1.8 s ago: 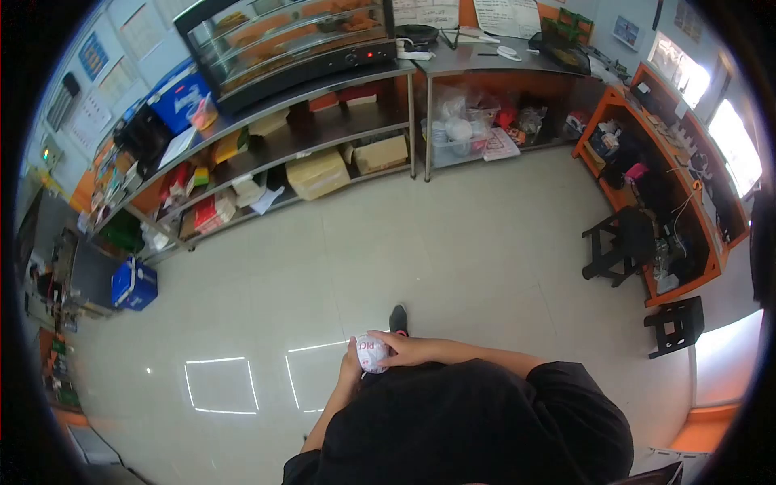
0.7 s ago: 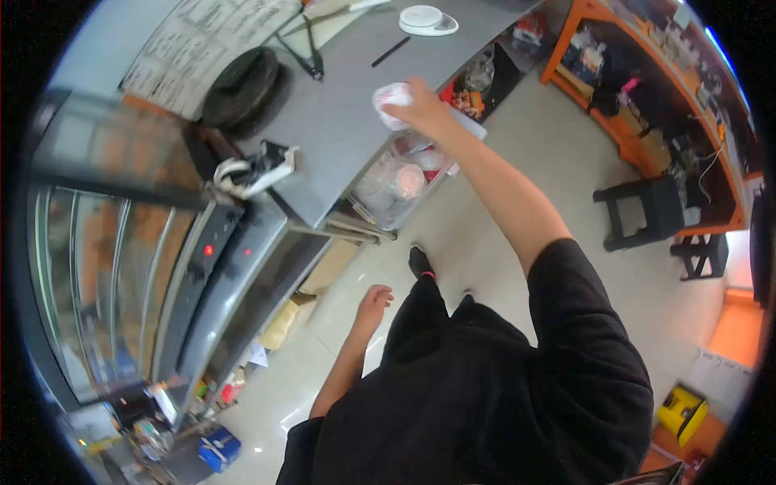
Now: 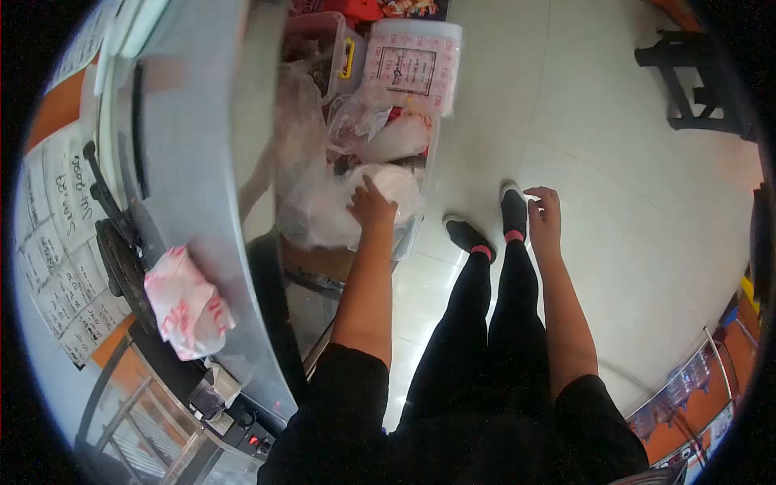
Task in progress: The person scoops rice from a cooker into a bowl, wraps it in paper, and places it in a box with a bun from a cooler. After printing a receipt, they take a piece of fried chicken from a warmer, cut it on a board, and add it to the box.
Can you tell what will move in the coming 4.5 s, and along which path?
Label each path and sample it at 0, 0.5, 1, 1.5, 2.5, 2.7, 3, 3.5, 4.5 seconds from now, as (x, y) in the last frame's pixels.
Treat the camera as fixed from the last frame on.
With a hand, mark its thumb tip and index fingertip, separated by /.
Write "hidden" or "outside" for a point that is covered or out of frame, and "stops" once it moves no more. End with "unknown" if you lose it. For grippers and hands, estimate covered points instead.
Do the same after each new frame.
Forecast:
stack of clear plastic containers: hidden (405, 170) (405, 170) (400, 180) (400, 179) (400, 180) (400, 179) (402, 177) (389, 193)
left hand: (394, 204)/(363, 176) (381, 172)/(375, 164) (406, 171)/(400, 152) (392, 166)/(386, 169) (398, 168)/(387, 172) (400, 170)/(385, 173) (403, 169)/(384, 173) (397, 169)/(388, 171) (374, 183)/(371, 192)
right hand: (529, 201)/(527, 190) (477, 158)/(472, 151) (473, 178)/(468, 172) (464, 177)/(459, 172) (472, 189)/(467, 185) (473, 188)/(467, 184) (473, 189)/(468, 185) (463, 191)/(458, 187) (391, 192)/(394, 194)

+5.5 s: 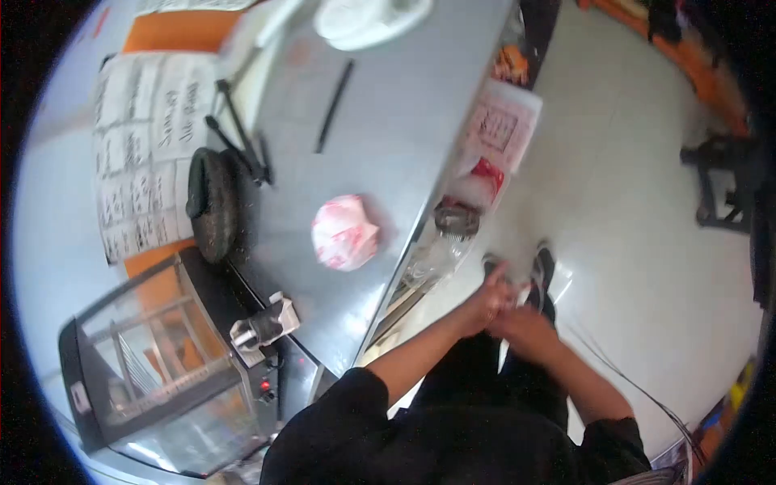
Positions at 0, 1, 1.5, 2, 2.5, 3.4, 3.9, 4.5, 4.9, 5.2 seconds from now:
rice ball wrapped in red-printed white paper: (344, 233) (260, 308) (176, 218) (294, 185) (294, 185) (269, 183) (266, 264) (305, 118) stops
clear plastic clamshell container: (509, 291) (242, 372) (270, 247) (304, 222) (292, 226) (287, 235) (286, 219) (305, 120) hidden hidden
left hand: (512, 291)/(506, 266) (241, 438)/(229, 370) (234, 334)/(252, 253) (242, 302)/(275, 259) (258, 309)/(272, 281) (270, 303)/(277, 287) (289, 294)/(284, 286) (325, 167)/(311, 164) (344, 443)/(335, 428) (281, 482)/(283, 479)
right hand: (499, 337)/(492, 331) (230, 325)/(234, 280) (167, 239)/(152, 204) (269, 181)/(249, 167) (312, 144)/(282, 135) (272, 200)/(266, 169) (273, 260)/(248, 257) (376, 76)/(356, 63) (87, 300)/(76, 290) outside

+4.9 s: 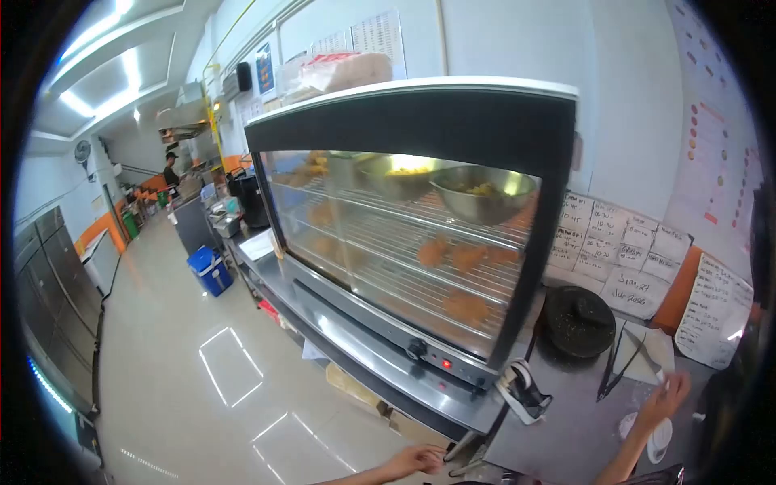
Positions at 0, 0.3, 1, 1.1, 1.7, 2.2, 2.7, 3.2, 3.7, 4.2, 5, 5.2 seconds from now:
clear disposable plastic glove: hidden hidden hidden hidden (263, 103) (260, 99) (257, 91) (239, 208) (218, 277) (198, 274) (201, 245) (195, 242)
left hand: (434, 463)/(442, 451) (320, 350)/(322, 352) (235, 310)/(239, 316) (231, 298)/(234, 304) (220, 188)/(225, 195) (237, 123)/(239, 113) (266, 113)/(272, 111) (227, 230)/(227, 218) (217, 281)/(223, 279) (189, 281)/(196, 280) (194, 248)/(196, 251) (191, 240)/(191, 240)
right hand: (666, 384)/(671, 375) (432, 190)/(402, 175) (268, 111)/(277, 105) (263, 107)/(272, 105) (260, 96)/(269, 94) (263, 97)/(266, 90) (253, 73)/(253, 67) (237, 239)/(228, 232) (221, 269)/(216, 262) (201, 263)/(196, 258) (198, 236)/(198, 233) (193, 242)/(194, 241)

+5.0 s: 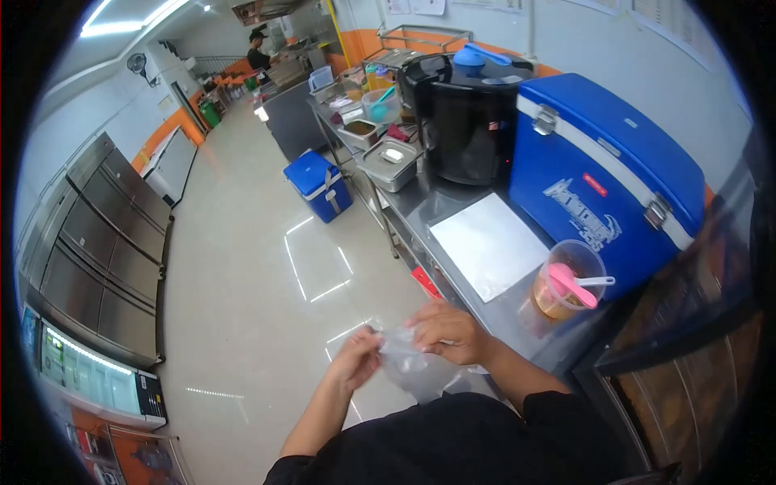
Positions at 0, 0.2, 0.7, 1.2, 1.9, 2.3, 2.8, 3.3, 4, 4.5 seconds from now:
clear disposable plastic glove: (418, 361) (377, 322) (295, 287) (320, 214) (371, 192) hidden hidden hidden hidden hidden
large blue cooler lid: (618, 133) (618, 133) (618, 133) (618, 133) (618, 133) (610, 119) (631, 101) (636, 91) (642, 76) (617, 134)
plain white wrapped bun: hidden hidden hidden hidden hidden hidden hidden hidden (656, 152) (519, 366)
left hand: (377, 336)/(377, 335) (357, 308)/(353, 298) (309, 273)/(311, 287) (304, 204)/(333, 204) (357, 171)/(389, 164) (420, 134)/(442, 134) (560, 68)/(564, 42) unknown
right hand: (417, 352)/(416, 345) (375, 328)/(377, 324) (277, 274)/(286, 270) (308, 243)/(308, 235) (352, 227)/(351, 222) (583, 145)/(592, 118) (640, 102)/(643, 76) unknown

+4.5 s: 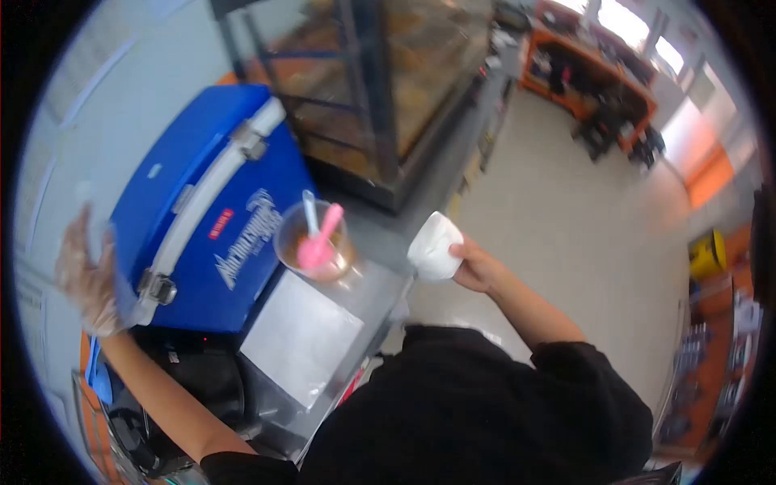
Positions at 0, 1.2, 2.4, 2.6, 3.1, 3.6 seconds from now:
plain white wrapped bun: (435, 247) (592, 325) (519, 235) (515, 230) (517, 231) (463, 182)
folding cardboard takeout box: hidden hidden (412, 148) (412, 148) (412, 148) (429, 164)
left hand: (105, 236)/(88, 208) (503, 334)/(495, 334) (409, 159)/(408, 159) (414, 155)/(415, 156) (402, 141)/(405, 138) (436, 171)/(434, 173)
right hand: (453, 248)/(429, 226) (594, 316)/(593, 316) (518, 227)/(509, 227) (511, 223)/(503, 222) (511, 223)/(504, 222) (460, 165)/(451, 163)

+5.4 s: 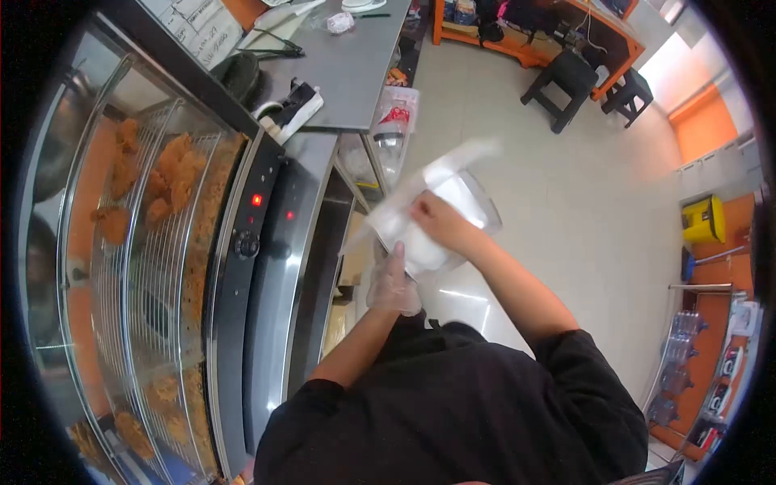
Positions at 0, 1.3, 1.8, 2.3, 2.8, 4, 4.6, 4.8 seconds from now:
folding cardboard takeout box: (430, 218) (336, 46) (340, 38) (340, 38) hidden hidden hidden hidden
left hand: (405, 249)/(395, 235) (291, 331)/(285, 319) (408, 175)/(418, 184) (474, 41)/(473, 50) outside outside outside outside
right hand: (412, 210)/(420, 207) (340, 20)/(336, 17) (471, 40)/(465, 38) (542, 45)/(537, 42) outside outside outside outside

